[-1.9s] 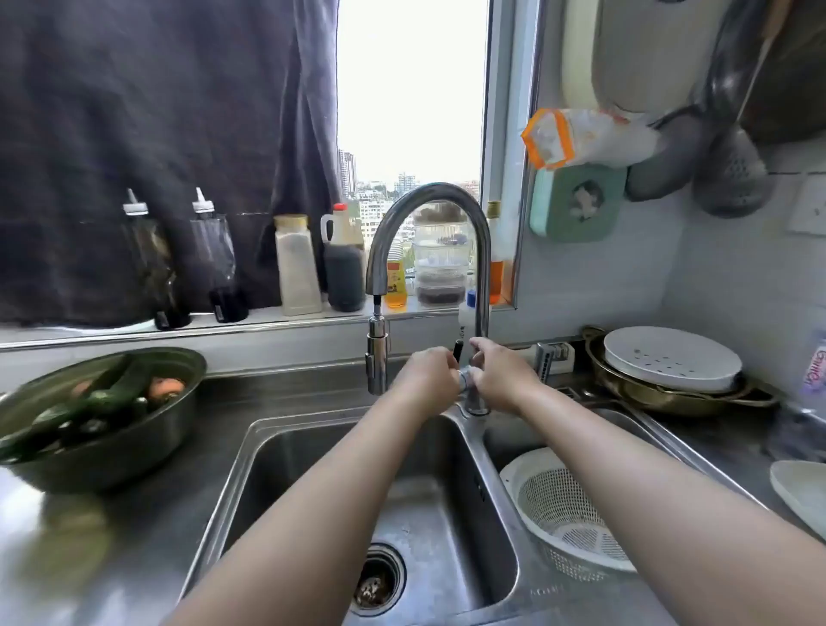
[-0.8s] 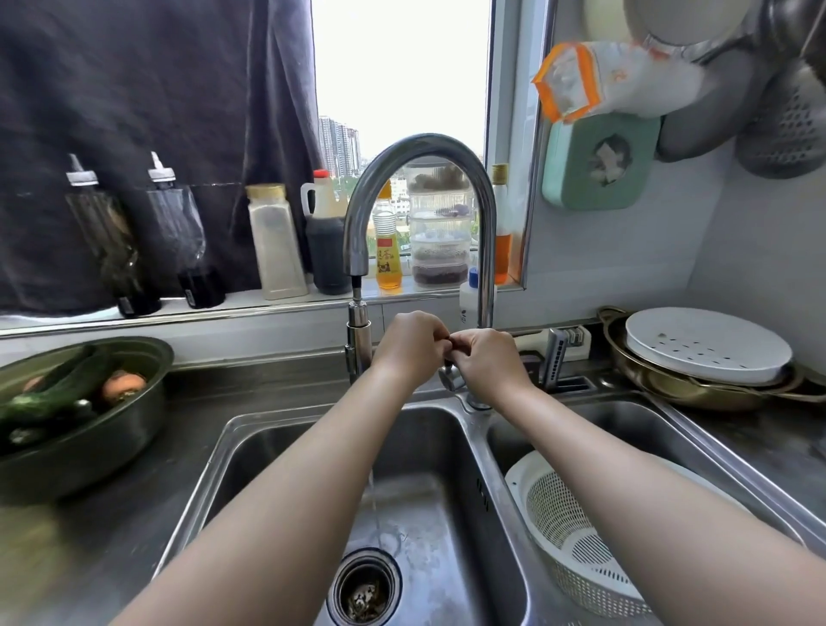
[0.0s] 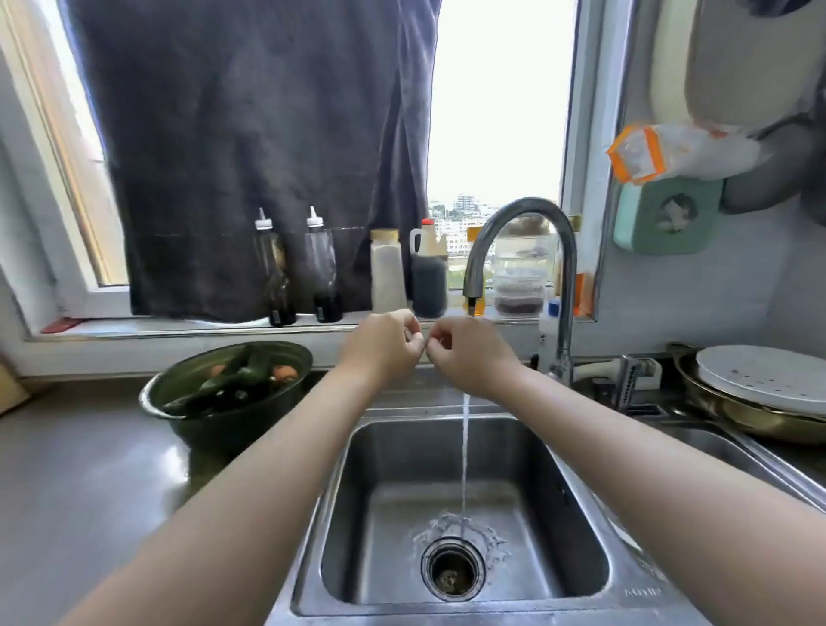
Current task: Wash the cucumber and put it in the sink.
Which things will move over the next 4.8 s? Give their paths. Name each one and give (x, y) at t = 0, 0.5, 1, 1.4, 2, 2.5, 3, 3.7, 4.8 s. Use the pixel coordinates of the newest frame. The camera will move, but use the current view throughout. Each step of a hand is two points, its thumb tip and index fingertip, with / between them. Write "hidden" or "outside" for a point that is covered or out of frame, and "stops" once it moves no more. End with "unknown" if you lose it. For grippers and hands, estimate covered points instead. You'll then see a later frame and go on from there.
dark green cucumber: (245, 374) (261, 359) (278, 344) (408, 366) (451, 475) (451, 472) (472, 480) (473, 475) (482, 481)
left hand: (419, 332)/(419, 337) (236, 348)/(245, 338) (253, 352)/(260, 331) (395, 389)/(396, 368) (464, 455)/(461, 468) (456, 444)/(444, 476) (447, 429)/(409, 395) (456, 421)/(465, 431) (444, 403)/(458, 427)
right hand: (432, 341)/(431, 353) (242, 398)/(247, 361) (276, 322)/(273, 322) (451, 347)/(438, 361) (461, 452)/(466, 458) (458, 448)/(475, 457) (462, 452)/(482, 494) (465, 445)/(460, 478) (460, 429)/(450, 460)

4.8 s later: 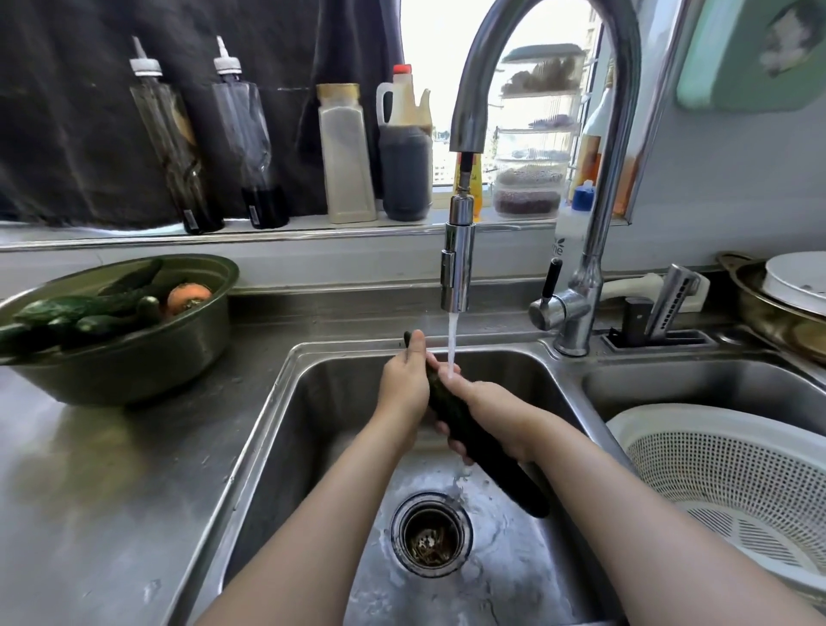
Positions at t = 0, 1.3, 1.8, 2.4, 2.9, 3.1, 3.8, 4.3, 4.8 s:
dark green cucumber: (467, 428) (432, 435) (415, 441) (441, 411) (466, 395) (458, 391) (432, 431) (477, 436) (476, 431)
left hand: (417, 332)/(437, 364) (449, 399)/(453, 438) (430, 405)/(443, 433) (451, 384)/(451, 424) (465, 413)/(447, 445) (448, 391)/(445, 438) (418, 427)/(423, 437) (447, 346)/(457, 349) (450, 316)/(460, 324)
right hand: (439, 368)/(424, 409) (458, 369)/(451, 392) (467, 345)/(451, 371) (457, 356)/(459, 366) (456, 359)/(462, 366) (439, 368)/(457, 359) (430, 468)/(423, 408) (445, 362)/(442, 426) (457, 352)/(434, 397)

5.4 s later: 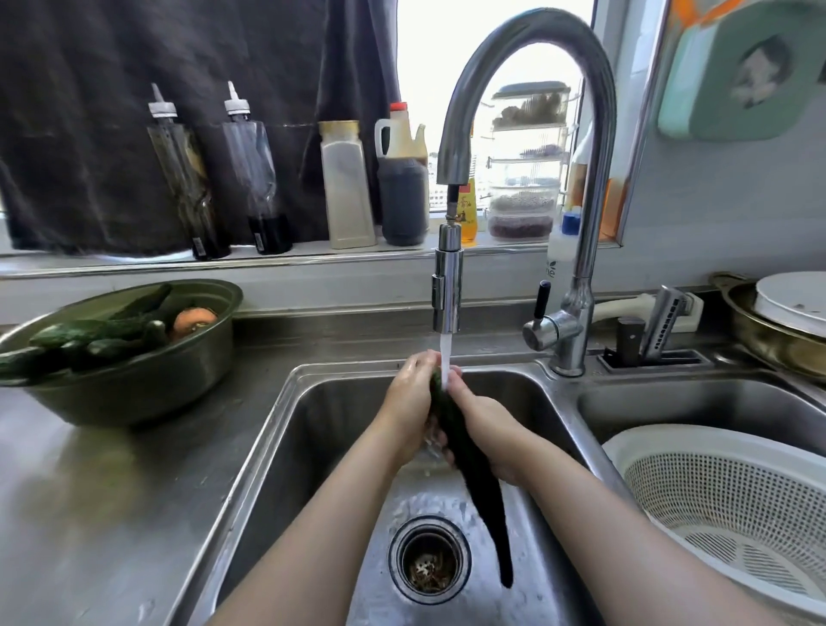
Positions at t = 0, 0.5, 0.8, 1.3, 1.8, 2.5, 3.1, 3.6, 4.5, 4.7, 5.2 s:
dark green cucumber: (472, 465) (461, 446) (474, 447) (469, 454) (473, 462) (474, 467) (445, 441) (438, 429) (410, 399) (420, 395) (462, 408)
left hand: (435, 353)/(448, 367) (406, 340)/(420, 353) (425, 347)/(445, 372) (431, 340)/(428, 354) (421, 327)/(433, 366) (441, 346)/(455, 365) (396, 349)/(406, 366) (410, 357)/(417, 369) (380, 343)/(392, 360) (412, 356)/(411, 357) (448, 362)/(446, 365)
right hand: (443, 370)/(432, 428) (426, 393)/(432, 436) (456, 378)/(441, 442) (462, 379)/(433, 417) (437, 396)/(437, 456) (445, 441)/(453, 471) (415, 385)/(421, 437) (412, 385)/(425, 429) (403, 427)/(410, 433) (417, 379)/(430, 427) (463, 368)/(446, 430)

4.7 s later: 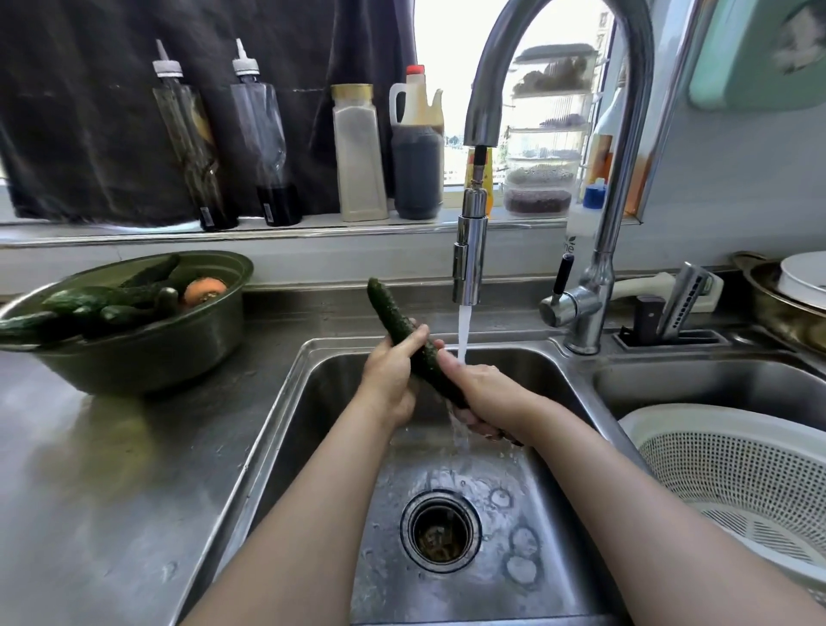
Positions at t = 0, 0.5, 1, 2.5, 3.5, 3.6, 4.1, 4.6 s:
dark green cucumber: (432, 370) (474, 384) (476, 429) (435, 535) stops
dark green cucumber: (99, 298) (99, 298) (99, 298) hidden (115, 209) (157, 199) (408, 346) (432, 429)
left hand: (426, 330)/(425, 331) (463, 337)/(461, 340) (403, 354)/(419, 355) (181, 261)/(182, 255) (106, 250)/(138, 216) (168, 247)/(187, 199) (411, 370)/(413, 357) (463, 431)/(455, 432)
right hand: (433, 352)/(445, 401) (479, 343)/(460, 404) (452, 430)/(467, 446) (176, 283)/(194, 271) (134, 210)/(135, 189) (182, 190)/(193, 174) (423, 342)/(437, 332) (455, 361)/(454, 382)

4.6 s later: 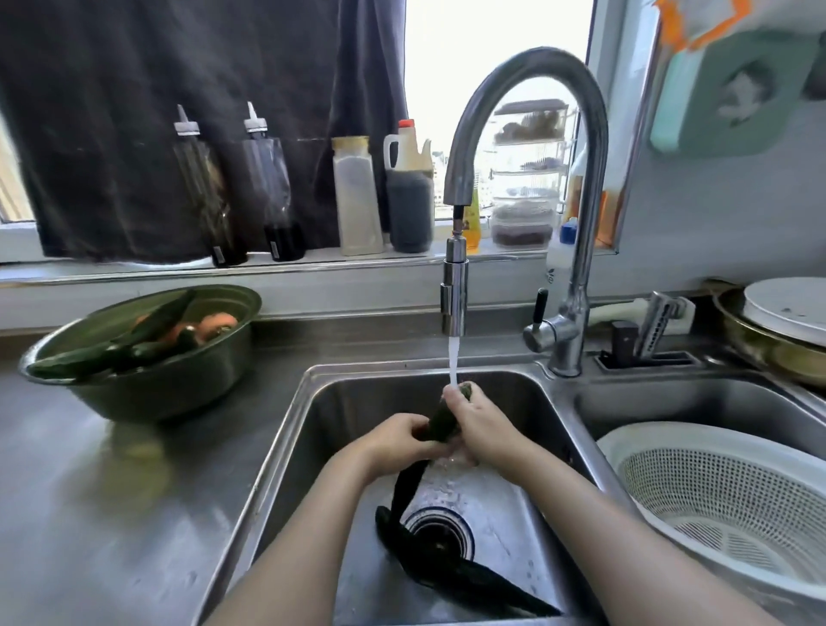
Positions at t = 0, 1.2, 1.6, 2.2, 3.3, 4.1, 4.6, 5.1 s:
dark green cucumber: (425, 449) (433, 470) (419, 458) (419, 408) (455, 406) (470, 447) (489, 456) (468, 457)
left hand: (453, 450)/(447, 451) (461, 398)/(474, 417) (436, 378)/(457, 398) (394, 367)/(404, 369) (418, 367)/(431, 371) (419, 362)/(428, 373) (450, 369)/(446, 383) (416, 348)/(434, 370)
right hand: (445, 386)/(445, 405) (477, 395)/(458, 399) (460, 412)/(454, 385) (426, 411)/(430, 430) (454, 398)/(457, 429) (436, 402)/(440, 433) (450, 374)/(445, 435) (430, 397)/(436, 445)

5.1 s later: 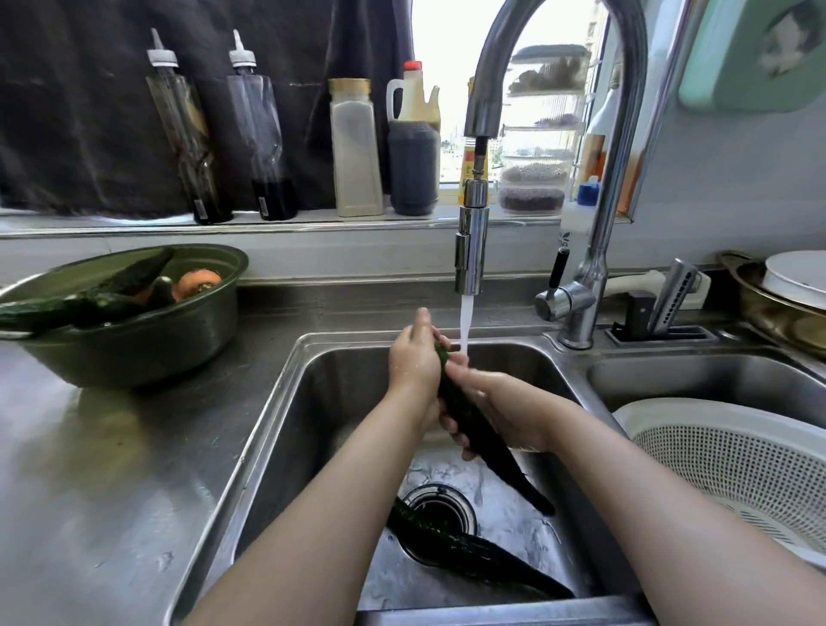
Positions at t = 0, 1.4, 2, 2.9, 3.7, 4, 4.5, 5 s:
dark green cucumber: (478, 428) (441, 363) (474, 373) (479, 399) (514, 422) (490, 439) (468, 527) (468, 527)
left hand: (421, 313)/(441, 337) (425, 316)/(441, 335) (464, 333)/(480, 343) (432, 320)/(443, 343) (465, 329)/(482, 346) (437, 376)/(440, 381) (426, 446)/(421, 450) (379, 347)/(382, 352)
right hand: (438, 363)/(443, 416) (460, 339)/(450, 393) (472, 343)/(476, 405) (466, 362)/(460, 409) (489, 349)/(491, 423) (469, 452)/(470, 435) (459, 503)/(454, 486) (380, 380)/(379, 389)

